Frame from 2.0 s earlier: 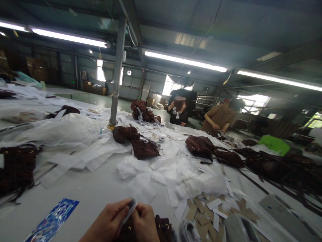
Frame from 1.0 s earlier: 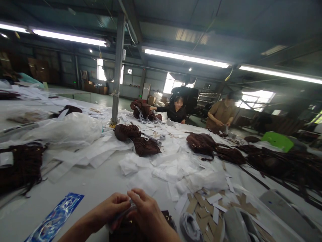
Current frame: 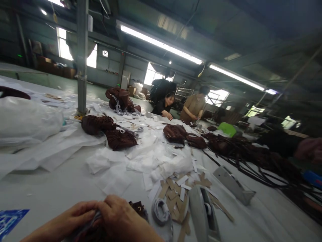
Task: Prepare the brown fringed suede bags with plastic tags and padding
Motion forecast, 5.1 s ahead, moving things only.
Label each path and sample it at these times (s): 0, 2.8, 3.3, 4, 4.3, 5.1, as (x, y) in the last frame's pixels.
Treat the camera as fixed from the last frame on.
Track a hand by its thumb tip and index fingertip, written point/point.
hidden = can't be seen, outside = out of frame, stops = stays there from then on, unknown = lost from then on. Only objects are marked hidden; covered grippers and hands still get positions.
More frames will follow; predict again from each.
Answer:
white-wrapped coiled strap: (93, 222) (104, 206) (104, 209) (108, 197) (109, 199) (108, 203)
cardboard strip: hidden (166, 186) (113, 192) (116, 183) stops
left hand: (98, 212)/(102, 213) (108, 195)/(104, 208) (113, 197)/(107, 213) (107, 197)/(112, 198) (108, 195)/(108, 204) (108, 198)/(110, 193)
right hand: (99, 221)/(94, 206) (166, 188)/(163, 184) (112, 208)/(109, 207) (115, 197)/(112, 201) (113, 201)/(110, 196) (112, 207)/(109, 202)

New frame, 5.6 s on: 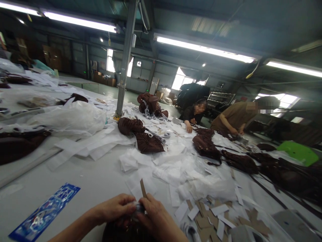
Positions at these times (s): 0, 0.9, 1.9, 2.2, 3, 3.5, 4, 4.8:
white-wrapped coiled strap: (138, 208) (134, 198) (137, 200) (139, 204) (141, 199) (137, 198) (136, 200) (131, 193)
cardboard strip: (143, 190) (136, 206) (136, 193) (137, 196) (139, 196) (135, 193) (135, 197) (133, 197)
left hand: (138, 205)/(136, 214) (134, 191)/(132, 203) (137, 200)/(132, 207) (138, 205)/(136, 211) (137, 203)/(138, 210) (136, 199)/(133, 204) (135, 199)/(135, 202) (134, 189)/(132, 195)
right hand: (140, 214)/(138, 206) (135, 203)/(134, 199) (138, 202)/(135, 207) (139, 204)/(133, 205) (140, 200)/(136, 202) (137, 201)/(132, 205) (136, 205)/(133, 207) (135, 211)/(135, 226)

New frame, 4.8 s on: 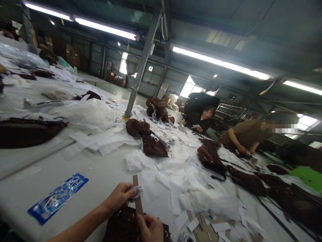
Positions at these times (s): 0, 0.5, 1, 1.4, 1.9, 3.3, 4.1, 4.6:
white-wrapped coiled strap: (136, 192) (134, 190) (135, 197) (135, 197) (137, 206) (133, 210) (132, 216) (131, 222)
cardboard strip: (137, 196) (134, 192) (135, 191) (135, 191) (139, 199) (136, 209) (135, 200) (135, 204)
left hand: (140, 188)/(136, 195) (136, 186)/(134, 192) (137, 193)/(134, 197) (137, 194)/(133, 199) (136, 207)/(136, 210) (135, 196)/(129, 204) (129, 213)/(131, 212) (130, 216)/(133, 210)
right hand: (138, 210)/(137, 225) (154, 214)/(155, 201) (141, 209)/(136, 207) (141, 210)/(135, 205) (143, 201)/(140, 204) (135, 214)/(133, 204) (129, 217)/(131, 213) (136, 210)/(133, 207)

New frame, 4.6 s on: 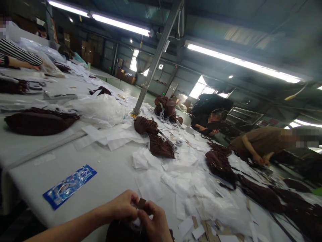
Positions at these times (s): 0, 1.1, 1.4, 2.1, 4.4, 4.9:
white-wrapped coiled strap: (136, 223) (137, 217) (137, 217) (134, 211) hidden hidden
left hand: (136, 216)/(139, 211) (136, 206)/(139, 190) (133, 204)/(138, 190) (135, 200)/(138, 192) unknown
right hand: (142, 211)/(140, 208) (143, 207)/(135, 208) (142, 208)/(134, 212) (138, 209)/(130, 209) outside outside

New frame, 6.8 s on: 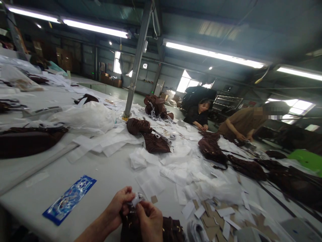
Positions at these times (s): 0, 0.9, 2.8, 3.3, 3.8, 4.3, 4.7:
white-wrapped coiled strap: (136, 200) (138, 205) (132, 189) stops
brown fringed suede bag: (143, 230) (143, 230) outside (135, 239) outside outside outside
cardboard strip: (135, 199) (137, 200) (132, 189) stops
left hand: (136, 193)/(130, 191) (139, 192)/(133, 193) (111, 237)/(110, 228) (160, 225)/(160, 217) (163, 229)/(159, 234) (140, 223)/(137, 220) (145, 210)/(148, 205)
right hand: (137, 202)/(137, 205) (143, 196)/(142, 199) outside/(174, 241) outside (168, 214)/(162, 224) (169, 200)/(168, 211) (164, 239)/(161, 241)

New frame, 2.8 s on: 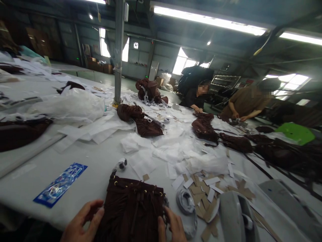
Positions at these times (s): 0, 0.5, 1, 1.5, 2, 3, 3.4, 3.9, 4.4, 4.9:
brown fringed suede bag: (133, 212) (131, 217) (133, 216) (139, 210) (132, 219) (138, 219) (135, 226) (138, 223) (138, 220) (145, 209)
left hand: (102, 210)/(103, 204) (149, 196)/(149, 190) (152, 199)/(149, 204) (131, 197)/(129, 195) (135, 186)/(139, 182) (134, 204)/(137, 206) (135, 194)/(141, 195) (135, 191)/(142, 192) (156, 198)/(153, 200) (158, 199)/(156, 205)
right hand: (160, 217)/(162, 208) (145, 213)/(140, 211) (157, 187)/(152, 196) (159, 176)/(159, 185) (152, 207)/(151, 209) (152, 207)/(149, 214) (153, 210)/(150, 223) unknown

